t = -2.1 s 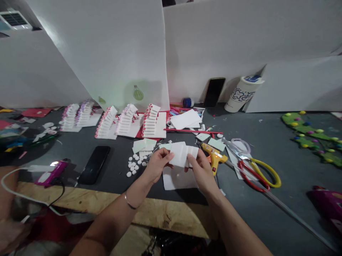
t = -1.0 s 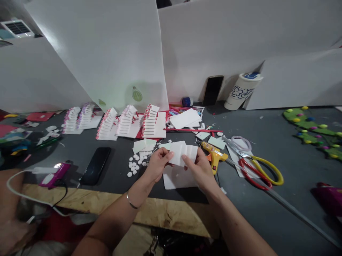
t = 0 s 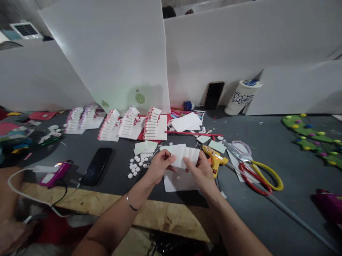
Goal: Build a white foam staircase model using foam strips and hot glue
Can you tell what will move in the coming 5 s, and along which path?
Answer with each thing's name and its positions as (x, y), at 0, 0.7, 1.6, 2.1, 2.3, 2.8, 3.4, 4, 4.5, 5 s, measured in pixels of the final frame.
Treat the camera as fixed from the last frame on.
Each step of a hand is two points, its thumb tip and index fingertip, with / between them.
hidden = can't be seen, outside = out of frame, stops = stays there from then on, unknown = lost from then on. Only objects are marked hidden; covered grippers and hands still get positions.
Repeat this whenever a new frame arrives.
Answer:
white foam staircase model: (184, 156) (180, 155) (180, 156) (180, 156) (179, 157) (180, 158) (180, 154) (176, 159) (168, 157) (174, 162)
left hand: (178, 156)/(170, 160) (177, 156)/(174, 156) (176, 155)/(175, 156) (176, 155)/(175, 157) (177, 157)/(175, 158) (179, 159)/(177, 159) (178, 158)/(178, 153) (163, 146)/(179, 148) (158, 143)/(166, 142) (175, 152)/(175, 150)
right hand: (184, 158)/(189, 155) (187, 156)/(184, 156) (183, 159)/(183, 158) (182, 160)/(183, 158) (183, 159)/(182, 158) (182, 161)/(183, 159) (186, 157)/(186, 155) (183, 161)/(185, 151) (184, 161)/(182, 152) (181, 164)/(177, 158)

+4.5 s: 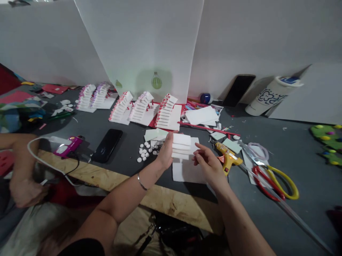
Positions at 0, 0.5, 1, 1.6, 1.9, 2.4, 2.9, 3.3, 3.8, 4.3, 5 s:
white foam staircase model: (181, 146) (186, 152) (191, 152) (184, 162) stops
yellow hot glue gun: (229, 156) (229, 156) (229, 156) (229, 156) (228, 154) (263, 145) (245, 152) (213, 164) (210, 166) (221, 161) (221, 158)
white foam strip: hidden hidden hidden hidden (156, 128) (168, 142) (170, 139) (178, 145) (178, 144) (189, 161) (183, 160)
left hand: (171, 131)/(179, 131) (188, 143)/(187, 141) (181, 140)/(177, 132) (150, 139)/(151, 133) (158, 136)/(155, 127) (165, 142)/(174, 143) (172, 149)/(169, 138) (173, 148)/(173, 139) (174, 147)/(170, 145) (184, 161)/(180, 160) (179, 153)/(181, 160)
right hand: (197, 153)/(195, 144) (193, 155)/(188, 149) (198, 153)/(200, 144) (223, 161)/(228, 166) (223, 162)/(230, 163) (244, 154)/(246, 149) (221, 155)/(221, 153) (200, 166)/(201, 165) (199, 167)/(202, 165) (198, 164)/(202, 158) unknown

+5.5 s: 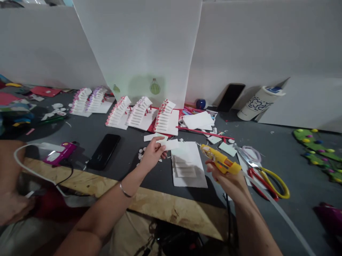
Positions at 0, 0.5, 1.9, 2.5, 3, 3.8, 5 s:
white foam staircase model: (185, 167) (185, 167) (181, 160) (181, 160) (181, 160) (180, 160) (181, 155)
yellow hot glue gun: (221, 160) (211, 161) (198, 172) (198, 172) (198, 172) (201, 169) (226, 158)
white foam strip: (170, 144) (175, 150) (176, 146) stops
left hand: (167, 146)/(165, 140) (180, 164)/(175, 161) (178, 159)/(175, 157) (179, 159)/(176, 157) (178, 160)/(176, 157) (177, 158)/(174, 155) (175, 155)/(172, 151)
right hand: (206, 165)/(208, 162) (201, 164)/(201, 166) (190, 174)/(194, 177) (189, 174)/(195, 178) (189, 173)/(196, 177) (191, 171)/(200, 177) (216, 155)/(212, 161)

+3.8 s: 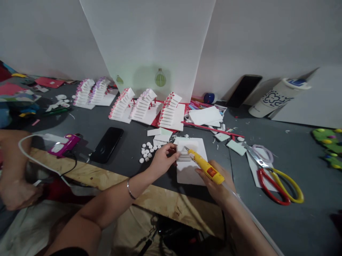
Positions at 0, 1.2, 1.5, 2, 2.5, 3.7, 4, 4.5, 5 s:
yellow hot glue gun: (207, 167) (236, 157) (234, 156) (221, 153) (225, 160) stops
white foam strip: (181, 141) (181, 141) (181, 141) (181, 141) (181, 141) (193, 133) (194, 143) (191, 145) (191, 145)
right hand: (196, 169)/(205, 175) (224, 153)/(219, 159) (235, 147)/(227, 150) (230, 150)/(222, 152) (248, 177)/(239, 165) (198, 133)/(196, 133) (201, 140)/(200, 141) (198, 143)/(198, 143) (198, 143)/(197, 144)

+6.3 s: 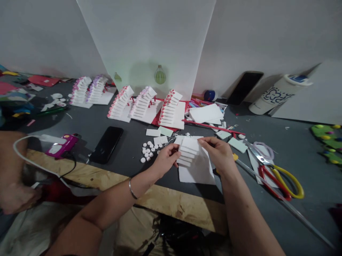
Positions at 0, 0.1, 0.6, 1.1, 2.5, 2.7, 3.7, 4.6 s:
left hand: (183, 153)/(183, 150) (182, 153)/(183, 150) (182, 152)/(181, 148) (178, 144)/(178, 148) (169, 139)/(167, 150) (159, 134)/(160, 139) (149, 137)/(150, 132) (187, 151)/(186, 144)
right hand: (198, 140)/(198, 142) (198, 140)/(198, 142) (204, 136)/(198, 134) (193, 144)/(195, 151) (199, 143)/(199, 150) (197, 144)/(197, 149) (196, 150)/(199, 155) (194, 145)/(194, 146)

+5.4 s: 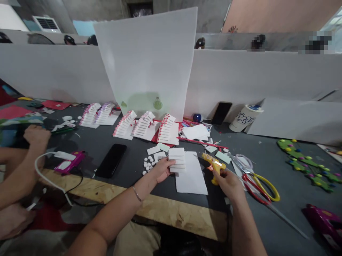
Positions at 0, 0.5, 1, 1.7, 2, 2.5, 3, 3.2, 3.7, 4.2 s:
white foam staircase model: (177, 160) (175, 159) (162, 149) (171, 155) (173, 157) stops
yellow hot glue gun: (215, 166) (217, 154) (206, 162) (195, 166) (197, 165) (192, 167) (192, 166) (192, 167) (193, 166) (195, 165)
white foam strip: (177, 152) (174, 151) (158, 143) (170, 147) (172, 150) stops
left hand: (179, 163)/(179, 158) (177, 162)/(176, 155) (158, 149)/(160, 145) (170, 155)/(169, 150) (175, 159)/(173, 151) (178, 162)/(177, 155) (179, 162)/(177, 155) (179, 162)/(177, 155) (178, 162)/(176, 155) (176, 162)/(174, 154)
right hand: (213, 170)/(217, 176) (209, 159)/(208, 158) (194, 167)/(194, 167) (187, 170)/(187, 169) (186, 169)/(189, 169) (184, 170)/(187, 174) (184, 170)/(187, 174) (184, 170)/(187, 175) (184, 170)/(187, 175) (186, 168)/(189, 175)

